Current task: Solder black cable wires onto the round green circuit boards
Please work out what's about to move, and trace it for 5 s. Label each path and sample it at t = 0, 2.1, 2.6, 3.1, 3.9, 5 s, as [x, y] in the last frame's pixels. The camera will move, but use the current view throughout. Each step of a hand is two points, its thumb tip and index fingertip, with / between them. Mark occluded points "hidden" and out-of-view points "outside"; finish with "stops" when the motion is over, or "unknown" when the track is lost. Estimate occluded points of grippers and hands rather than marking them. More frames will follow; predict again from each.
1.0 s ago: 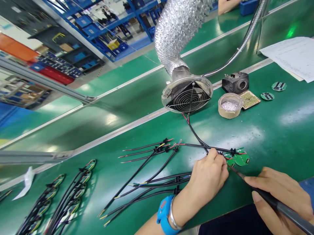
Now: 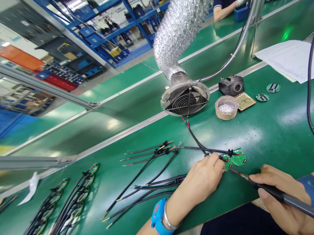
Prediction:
soldering iron: [272, 191] hidden [276, 174] [267, 184] [287, 176] [296, 190]
panel of round green circuit boards with black cables: [233, 160] [220, 168] [235, 168] [239, 161] [236, 157] [237, 157]
left hand: [222, 170]/[220, 172] [191, 159]/[192, 160] [244, 181]/[237, 171] [238, 155]/[236, 162] [232, 158]/[232, 161] [232, 158]/[233, 161]

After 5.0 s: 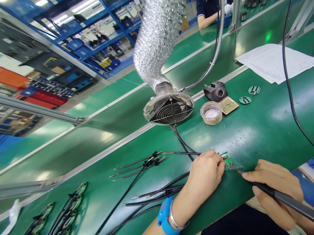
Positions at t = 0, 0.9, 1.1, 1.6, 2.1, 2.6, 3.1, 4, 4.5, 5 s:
soldering iron: [273, 193] [269, 196] [265, 207] [289, 194] [280, 196] [277, 196] [278, 198] [233, 97] [234, 100] [234, 100]
panel of round green circuit boards with black cables: [226, 161] [226, 160] [227, 160] [225, 162] [226, 161] [226, 160] [226, 160] [216, 165] [228, 186] [206, 216]
left hand: [221, 163]/[222, 166] [221, 165]/[222, 168] [221, 165]/[222, 169] [219, 167]/[222, 169] [225, 169]/[223, 170] [224, 168]/[223, 169] [225, 168]/[224, 170] [216, 178]/[209, 159] [223, 196]/[233, 197] unknown
right hand: [258, 184]/[246, 180] [254, 186]/[242, 181] [254, 194]/[242, 189] [271, 188]/[262, 179] [266, 188]/[258, 183] [261, 189]/[253, 184] [266, 194]/[256, 187] [223, 93]/[225, 90] [223, 179]/[227, 182] [221, 204]/[223, 209]

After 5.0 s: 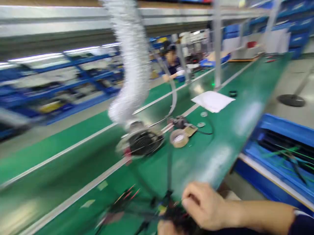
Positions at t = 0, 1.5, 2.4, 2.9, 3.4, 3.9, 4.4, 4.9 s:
panel of round green circuit boards with black cables: [176, 215] [183, 222] [173, 214] [167, 217] [167, 220] [167, 228] [175, 201] [184, 191]
right hand: [187, 201]/[189, 205] [179, 208]/[187, 208] [180, 225]/[181, 227] [181, 228]/[171, 234] [181, 229]/outside [183, 225]/[172, 231] [186, 210]/[186, 208] [193, 184]/[189, 185]

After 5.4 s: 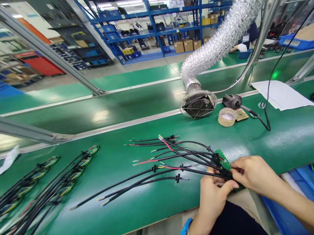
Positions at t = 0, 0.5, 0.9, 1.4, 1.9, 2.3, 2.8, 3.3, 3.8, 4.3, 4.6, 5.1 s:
panel of round green circuit boards with black cables: [225, 167] [224, 168] [223, 167] [224, 173] [223, 173] [220, 171] [219, 173] [220, 172] [221, 174] stops
left hand: [239, 184]/[225, 173] [235, 181]/[223, 173] [237, 183]/[222, 176] [230, 183]/[220, 169] [232, 184]/[219, 172] [233, 187]/[221, 172] [232, 187]/[222, 178] [231, 186]/[222, 177] [231, 184]/[220, 179] [232, 184]/[219, 176] [231, 189]/[217, 177] [221, 185]/[215, 172]
right hand: [234, 167]/[237, 176] [235, 166]/[233, 171] [234, 167]/[234, 176] [243, 163]/[243, 171] [234, 166]/[229, 170] [231, 170]/[230, 175] [229, 170]/[228, 176] [230, 169]/[225, 172] [230, 172]/[228, 178] [230, 171]/[230, 178] [234, 174]/[236, 178] [225, 175]/[229, 181]

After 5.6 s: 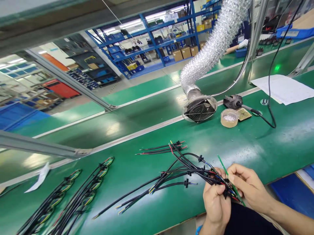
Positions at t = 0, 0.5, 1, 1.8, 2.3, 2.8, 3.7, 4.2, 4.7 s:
panel of round green circuit boards with black cables: [224, 181] [217, 180] [217, 181] [218, 183] [217, 185] [222, 181] stops
thin green circuit board edge strip: [231, 180] [234, 177] [229, 185] [225, 192] [225, 195] [228, 184] [233, 179] [233, 181] [230, 179]
left hand: [224, 186]/[220, 178] [221, 187]/[215, 179] [223, 193]/[218, 182] [228, 199]/[222, 186] [231, 203]/[223, 189] [227, 189]/[225, 181] [228, 183]/[228, 181] [230, 183]/[229, 182] [228, 182]/[227, 180]
right hand: [229, 173]/[231, 184] [231, 173]/[234, 181] [226, 183]/[227, 188] [232, 196]/[227, 199] [233, 196]/[229, 199] [234, 188]/[235, 194] [234, 181]/[237, 192] [236, 183]/[240, 192] [233, 181]/[238, 191]

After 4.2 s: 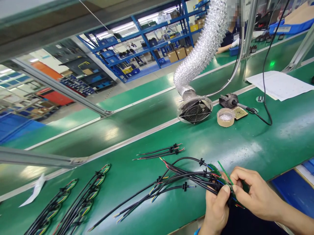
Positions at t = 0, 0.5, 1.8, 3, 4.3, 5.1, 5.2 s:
panel of round green circuit boards with black cables: [224, 184] [222, 183] [223, 178] [215, 191] [221, 176] [223, 170] [222, 168]
thin green circuit board edge strip: [231, 182] [228, 181] [228, 176] [213, 206] [228, 178] [233, 192] [231, 204]
left hand: [227, 185]/[227, 183] [225, 184]/[225, 182] [224, 174]/[222, 175] [219, 197]/[213, 194] [229, 180]/[218, 171] [232, 173]/[223, 169] [231, 172]/[222, 169]
right hand: [234, 185]/[238, 193] [231, 183]/[236, 192] [239, 189]/[244, 199] [243, 211]/[242, 215] [244, 187]/[242, 192] [241, 201]/[238, 210] [241, 210]/[240, 221]

